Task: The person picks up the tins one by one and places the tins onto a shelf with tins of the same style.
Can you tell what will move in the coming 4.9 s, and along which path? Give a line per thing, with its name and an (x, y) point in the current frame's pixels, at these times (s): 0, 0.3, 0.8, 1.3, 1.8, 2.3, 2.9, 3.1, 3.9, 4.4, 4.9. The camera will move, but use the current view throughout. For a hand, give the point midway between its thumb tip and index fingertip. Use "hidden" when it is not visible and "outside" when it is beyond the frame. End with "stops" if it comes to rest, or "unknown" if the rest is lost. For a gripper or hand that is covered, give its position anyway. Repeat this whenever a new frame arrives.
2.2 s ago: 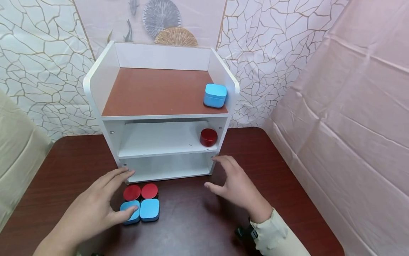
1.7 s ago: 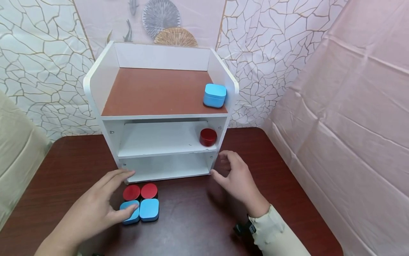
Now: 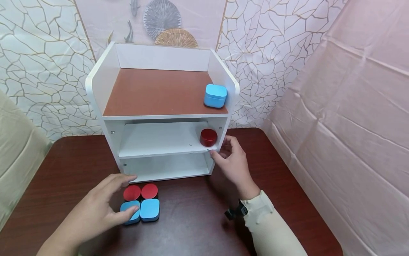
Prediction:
left hand: (143, 192) (142, 193) (142, 192) (142, 194) (138, 196) (136, 201) (135, 211) stops
right hand: (219, 144) (220, 141) (223, 136) (223, 131) stops

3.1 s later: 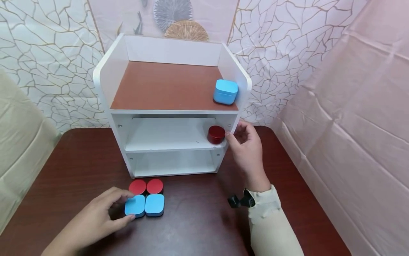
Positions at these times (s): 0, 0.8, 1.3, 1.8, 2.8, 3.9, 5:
blue square tin: (135, 206) (135, 206) (134, 206) (135, 207) (133, 209) (146, 193) (175, 136)
left hand: (141, 206) (139, 207) (139, 207) (140, 208) (138, 210) (150, 194) (177, 137)

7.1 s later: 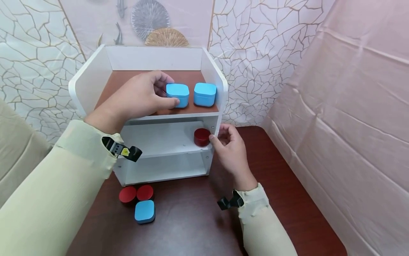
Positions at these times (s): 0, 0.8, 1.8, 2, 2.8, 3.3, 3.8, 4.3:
left hand: (180, 94) (180, 95) (178, 85) (176, 82) (161, 86) (154, 112) (152, 147) (149, 169)

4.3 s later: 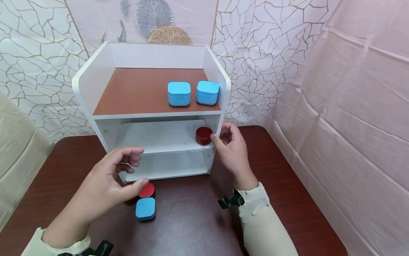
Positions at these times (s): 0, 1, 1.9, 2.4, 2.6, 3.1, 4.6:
left hand: (151, 167) (150, 200) (152, 204) (152, 206) (151, 206) (151, 208) (152, 211)

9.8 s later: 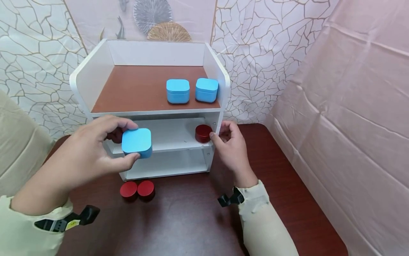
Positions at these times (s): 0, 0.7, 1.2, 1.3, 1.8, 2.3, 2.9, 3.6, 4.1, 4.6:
blue square tin: (137, 143) (143, 116) (145, 102) (146, 99) (151, 94) stops
left hand: (142, 145) (149, 118) (151, 102) (152, 100) (157, 92) (159, 90) (158, 89) (159, 85) (154, 80) (146, 80)

